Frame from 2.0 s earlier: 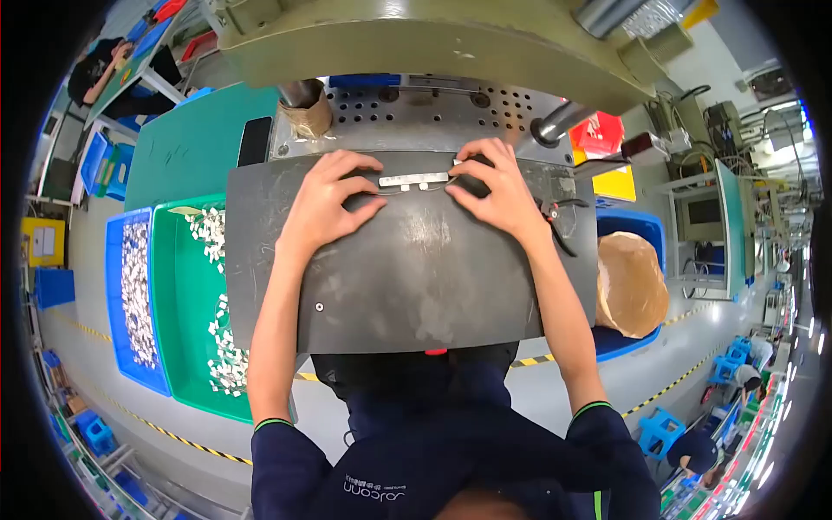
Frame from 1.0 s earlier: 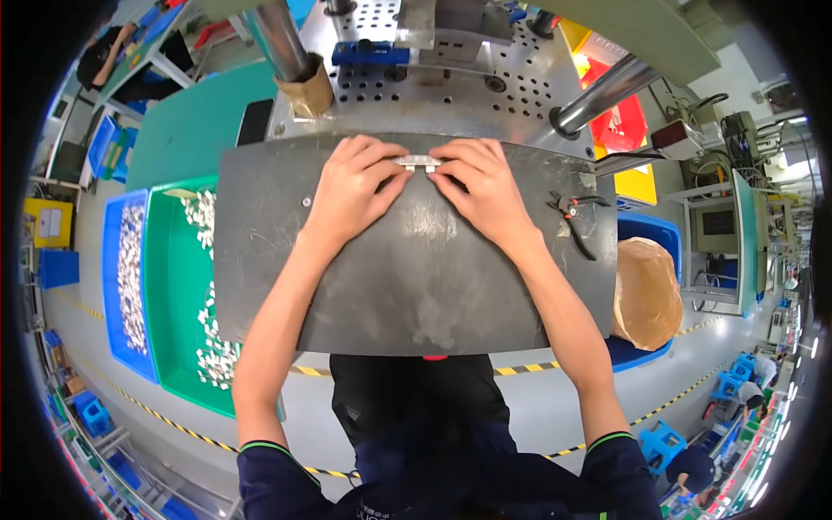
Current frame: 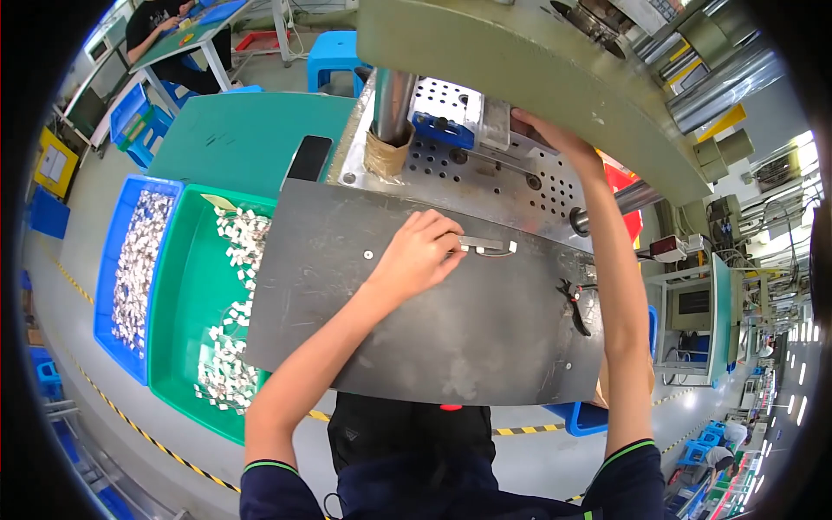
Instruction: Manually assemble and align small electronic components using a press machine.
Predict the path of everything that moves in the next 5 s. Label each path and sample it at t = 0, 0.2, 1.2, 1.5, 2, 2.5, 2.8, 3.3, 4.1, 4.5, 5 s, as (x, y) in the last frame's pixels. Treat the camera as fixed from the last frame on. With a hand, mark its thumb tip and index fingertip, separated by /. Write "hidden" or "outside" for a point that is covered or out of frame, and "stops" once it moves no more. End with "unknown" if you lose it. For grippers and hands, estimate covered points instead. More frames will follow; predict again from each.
metal bar holding connector wires: (476, 242) (480, 240) (465, 239) (465, 239) (465, 239) (465, 239) (465, 239) (465, 239) (483, 269) (465, 277) (466, 276)
metal bar holding connector wires: hidden hidden hidden (459, 275) (464, 276) (485, 263) (482, 283) (462, 342) stops
square steel mold cover block: hidden hidden (468, 328) (548, 250) stops
short wire with white connectors: hidden hidden hidden (481, 282) (497, 278) (517, 273) (510, 290) (479, 351) (489, 351) stops
left hand: (460, 256)/(454, 250) (460, 251)/(461, 231) (417, 331)/(431, 297) (432, 300)/(436, 259) (435, 280)/(448, 263) (450, 255)/(459, 248) (446, 276)/(457, 265) (427, 339)/(436, 327) (461, 270)/(473, 255) (440, 287)/(453, 273) (439, 288)/(464, 267)
right hand: (517, 108)/(532, 85) (513, 117)/(523, 96) (451, 346)/(463, 304) (523, 260)/(548, 235) (491, 295)/(488, 273) (520, 265)/(504, 259) (513, 286)/(503, 276) (487, 339)/(484, 326) (505, 283)/(498, 268) (482, 294)/(479, 275) (484, 293)/(477, 267)

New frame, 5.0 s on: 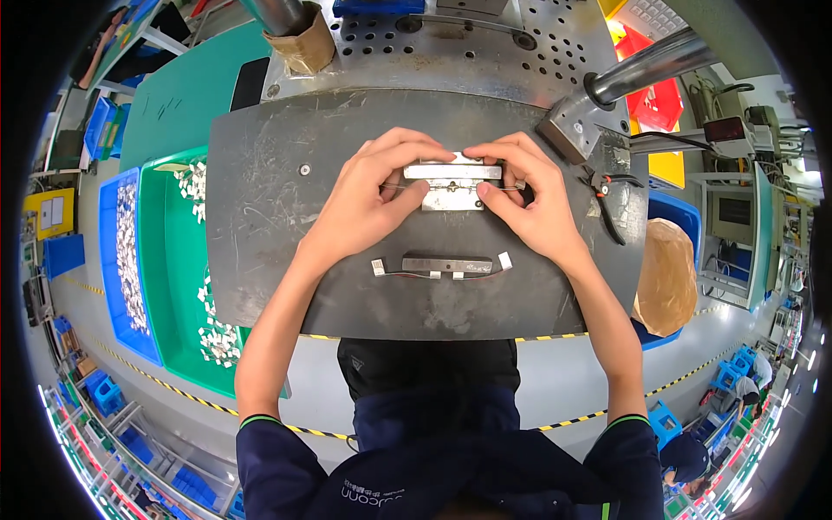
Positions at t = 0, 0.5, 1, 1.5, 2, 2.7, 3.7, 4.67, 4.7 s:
square steel mold cover block: (569, 131) (569, 131) (569, 131) (569, 131) (569, 131) (564, 149) (564, 214) (549, 208) (547, 206)
black and orange cutting pliers: (605, 194) (605, 194) (605, 194) (605, 194) (605, 194) (584, 220) (566, 226) (670, 287) (673, 282)
left hand: (418, 191)/(447, 159) (424, 180)/(439, 159) (434, 174)/(429, 159) (415, 166)/(414, 148) (429, 160)/(424, 142) (537, 172)/(553, 117) (535, 232)/(558, 184) (525, 224)/(544, 177) (520, 223)/(538, 176)
right hand: (483, 192)/(469, 157) (477, 184)/(468, 163) (464, 197)/(459, 160) outside (565, 436)/(571, 449) (595, 253)/(619, 239) (565, 253)/(586, 264) (678, 290)/(661, 293) (679, 283)/(660, 286)

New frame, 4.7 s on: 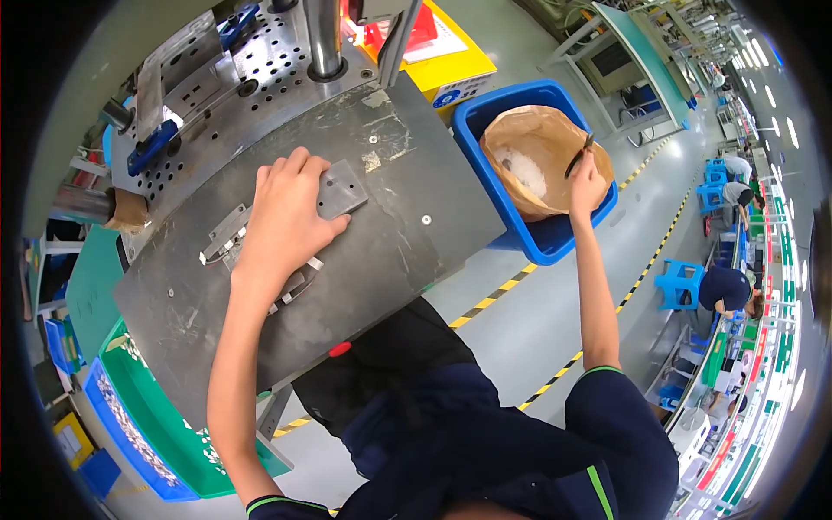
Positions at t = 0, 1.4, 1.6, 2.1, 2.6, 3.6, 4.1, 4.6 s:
square steel mold cover block: (339, 190) hidden (331, 188) (331, 188) (331, 188) (303, 262) (323, 340) (310, 326)
black and orange cutting pliers: (580, 156) (533, 191) (495, 205) (511, 270) (547, 267) (351, 280) (607, 190) (299, 176)
left hand: (337, 217)/(324, 171) (441, 190)/(446, 145) (480, 195)/(485, 152) (432, 177)/(433, 167) (444, 198)/(441, 157) (346, 289)/(314, 239) (337, 355)/(315, 314) (275, 295)/(255, 267)
right hand: (585, 153)/(570, 168) (552, 205)/(518, 189) (516, 217)/(506, 253) (530, 300)/(509, 314) (588, 293)/(562, 333) (384, 284)/(401, 290) (612, 161)/(607, 175) (352, 164)/(332, 137)

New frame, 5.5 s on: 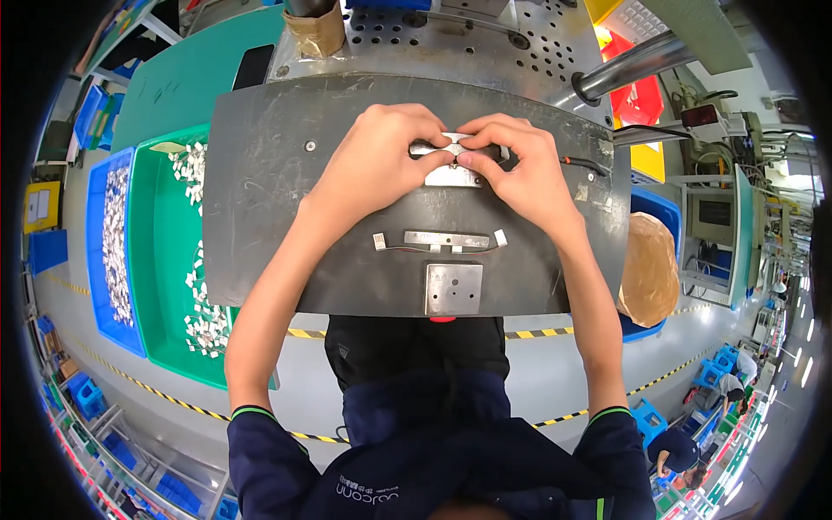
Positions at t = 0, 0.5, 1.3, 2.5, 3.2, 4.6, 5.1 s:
metal bar holding connector wires: (454, 149) (456, 151) (423, 154) hidden hidden hidden hidden
square steel mold cover block: (454, 289) (454, 289) (468, 148) outside hidden hidden hidden
left hand: (440, 155)/(440, 146) (425, 288)/(433, 260) (445, 181)/(453, 117) (508, 0)/outside (442, 144)/(452, 137) (339, 327)/(328, 320) (323, 306)/(323, 314)
right hand: (467, 160)/(468, 148) (469, 295)/(473, 260) (483, 192)/(476, 151) (514, 10)/outside outside (528, 319)/(527, 319) (537, 305)/(530, 312)

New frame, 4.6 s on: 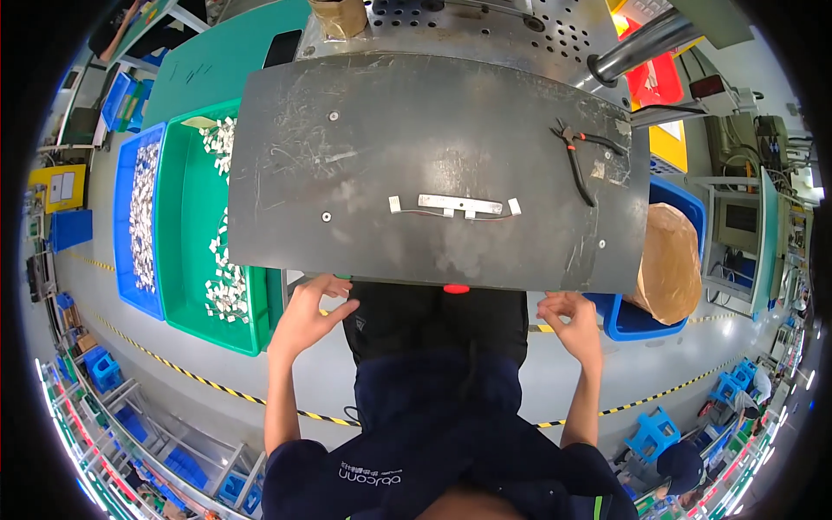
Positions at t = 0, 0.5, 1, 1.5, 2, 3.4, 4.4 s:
short wire with white connectors: (419, 212) (419, 212) (419, 212) (419, 212) (419, 212) (419, 212) (418, 233)
short wire with white connectors: (495, 217) (495, 217) (495, 217) (495, 217) (495, 217) (495, 217) (512, 224)
left hand: (355, 294)/(345, 287) (341, 274)/(341, 283) (414, 404)/(411, 403) outside outside (382, 320)/(380, 312) (408, 226)/(421, 236)
right hand: (546, 300)/(545, 302) (556, 288)/(549, 295) (485, 335)/(488, 340) (443, 354)/(446, 348) (437, 347)/(440, 341) (521, 226)/(527, 237) (534, 220)/(524, 222)

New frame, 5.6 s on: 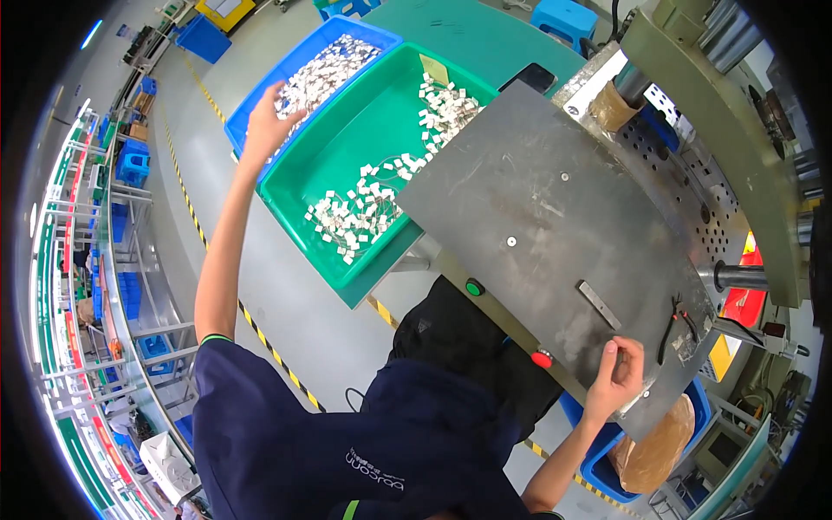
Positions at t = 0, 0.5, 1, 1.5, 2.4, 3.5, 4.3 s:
short wire with white connectors: hidden hidden (370, 150) (389, 164) (557, 323) (630, 244) (630, 244)
short wire with white connectors: hidden hidden hidden (389, 167) (554, 349) (566, 348) (566, 331)
left hand: (304, 104)/(292, 85) (394, 168)/(389, 164) (361, 159)/(369, 151) (377, 168)/(370, 165) (538, 334)/(558, 333) (573, 297)/(586, 284) (570, 309)/(582, 290)
right hand: (608, 343)/(612, 340) (597, 341)/(601, 339) (596, 339)/(600, 338) (597, 335)/(601, 334) (547, 356)/(558, 349) (582, 340)/(587, 333) (606, 310)/(607, 322)

